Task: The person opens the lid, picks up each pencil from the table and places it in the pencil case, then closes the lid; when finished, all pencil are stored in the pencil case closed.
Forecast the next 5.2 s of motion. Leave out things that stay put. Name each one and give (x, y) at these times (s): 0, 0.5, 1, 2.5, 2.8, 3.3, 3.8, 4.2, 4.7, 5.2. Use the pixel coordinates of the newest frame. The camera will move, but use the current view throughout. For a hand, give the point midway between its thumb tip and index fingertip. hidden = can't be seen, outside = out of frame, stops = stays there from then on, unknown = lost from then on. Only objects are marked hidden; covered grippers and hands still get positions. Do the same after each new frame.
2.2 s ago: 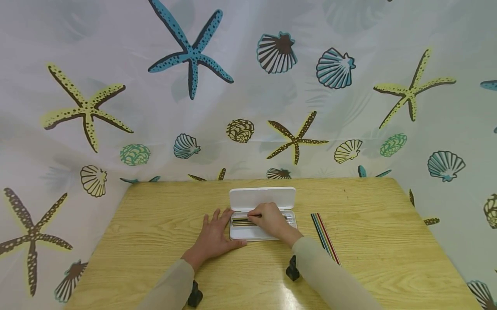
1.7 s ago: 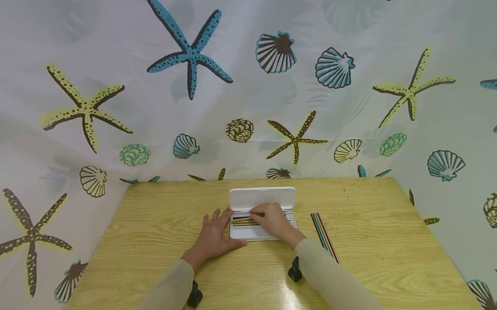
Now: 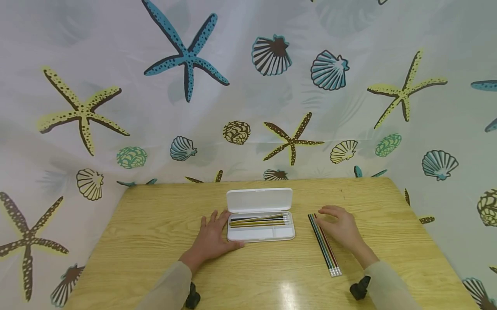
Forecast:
red pencil: (327, 243) (327, 243) (327, 243) (339, 230) (336, 226) (324, 220) (305, 216) (291, 217) (276, 219) (267, 220)
right hand: (298, 209) (304, 216) (304, 219) (308, 213) (304, 210) (293, 208) (276, 208) (263, 210) (249, 212) (240, 213)

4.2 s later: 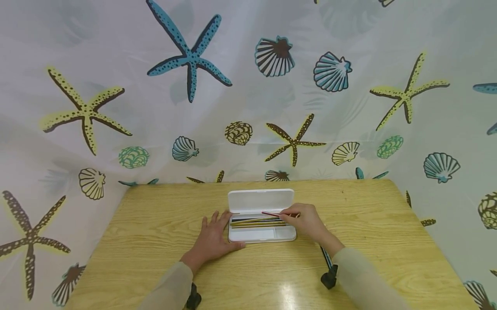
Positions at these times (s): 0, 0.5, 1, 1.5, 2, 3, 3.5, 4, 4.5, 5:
red pencil: (292, 218) (278, 220) (268, 221) (262, 222) stops
right hand: (264, 210) (250, 212) (241, 214) (237, 214) (236, 213) (260, 210) (275, 210) (290, 212) (298, 215) (300, 219)

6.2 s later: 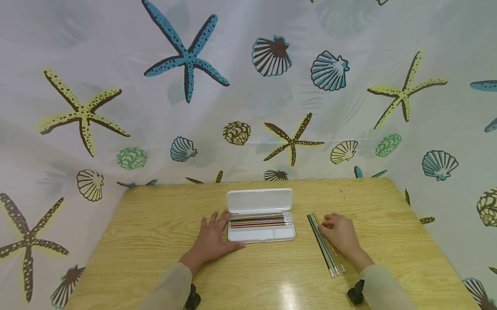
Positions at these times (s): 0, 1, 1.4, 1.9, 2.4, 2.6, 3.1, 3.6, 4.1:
yellow pencil: (328, 242) (331, 227) (321, 221) (304, 218) (288, 218) (280, 219) (266, 220) (262, 221) (261, 221)
right hand: (301, 218) (298, 210) (289, 210) (274, 209) (259, 210) (251, 211) (238, 212) (233, 213) (232, 214)

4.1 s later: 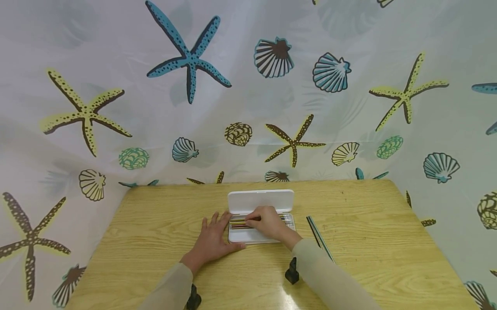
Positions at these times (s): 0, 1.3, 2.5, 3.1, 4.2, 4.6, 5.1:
teal pencil: (325, 245) (325, 245) (325, 245) (325, 245) (328, 243) (334, 239) (331, 229)
right hand: (233, 215) (257, 208) (298, 212) (300, 220) (302, 223) (304, 221) (301, 212)

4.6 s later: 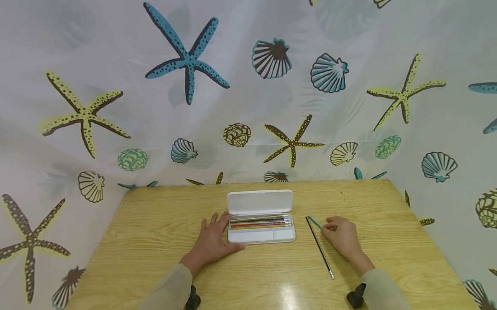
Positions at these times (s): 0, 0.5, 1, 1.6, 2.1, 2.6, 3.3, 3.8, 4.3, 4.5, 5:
teal pencil: (333, 239) (330, 229) (316, 221) (297, 219) (285, 218) (269, 219) (261, 221) stops
right hand: (303, 221) (300, 212) (288, 209) (270, 211) (256, 210) (242, 211) (234, 214) (233, 215) (233, 215) (234, 215) (240, 212)

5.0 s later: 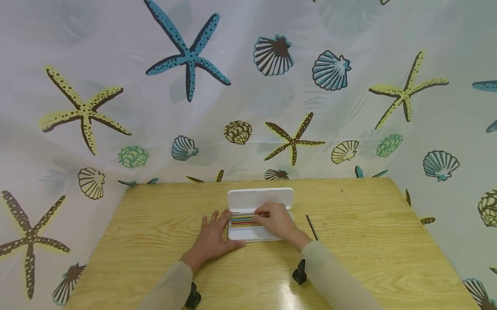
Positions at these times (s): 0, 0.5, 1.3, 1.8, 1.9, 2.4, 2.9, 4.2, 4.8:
black pencil: (320, 245) (320, 245) (320, 245) (320, 245) (320, 245) (320, 245) (327, 237) (314, 221) (293, 220)
right hand: (240, 210) (255, 207) (280, 209) (287, 214) (289, 215) (292, 219) (295, 219) (277, 208) (258, 210)

